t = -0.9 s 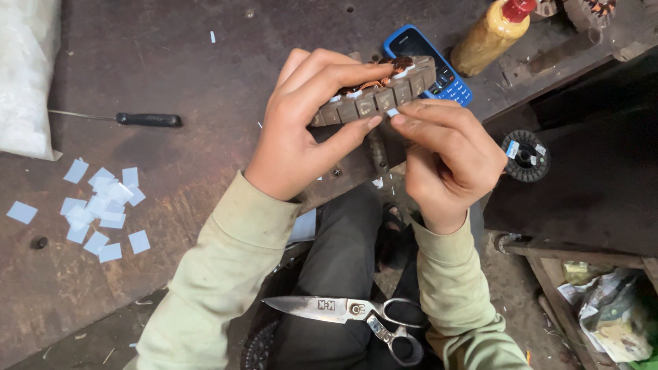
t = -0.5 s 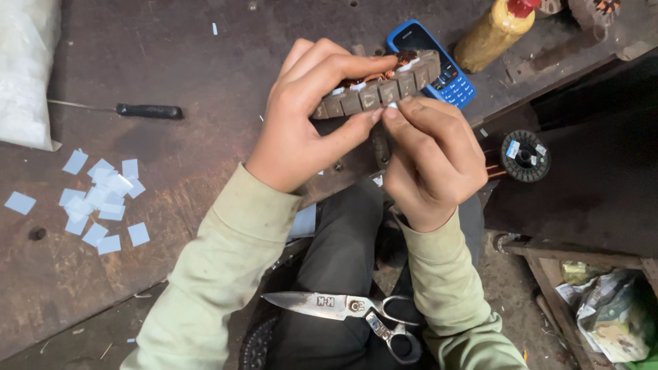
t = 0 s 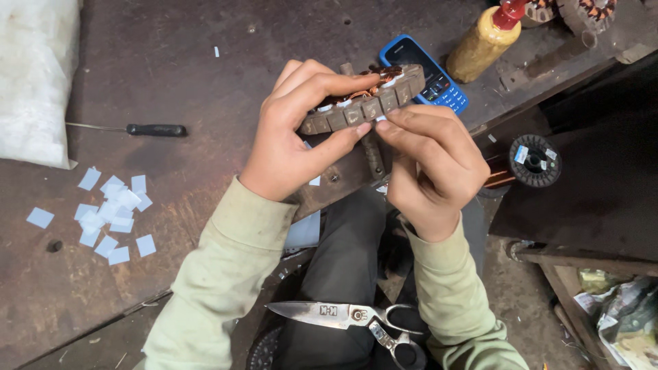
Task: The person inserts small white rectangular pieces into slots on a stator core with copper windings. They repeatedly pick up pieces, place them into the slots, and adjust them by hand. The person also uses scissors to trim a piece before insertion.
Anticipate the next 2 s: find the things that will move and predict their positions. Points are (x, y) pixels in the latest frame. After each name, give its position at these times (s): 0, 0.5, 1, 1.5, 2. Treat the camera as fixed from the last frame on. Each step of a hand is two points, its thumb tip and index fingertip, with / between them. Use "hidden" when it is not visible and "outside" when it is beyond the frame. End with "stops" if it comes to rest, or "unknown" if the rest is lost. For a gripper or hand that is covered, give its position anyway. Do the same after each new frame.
right hand: (398, 143)/(388, 126) (386, 142)/(382, 127) (399, 123)/(405, 117) (396, 128)/(399, 128) (391, 133)/(391, 127)

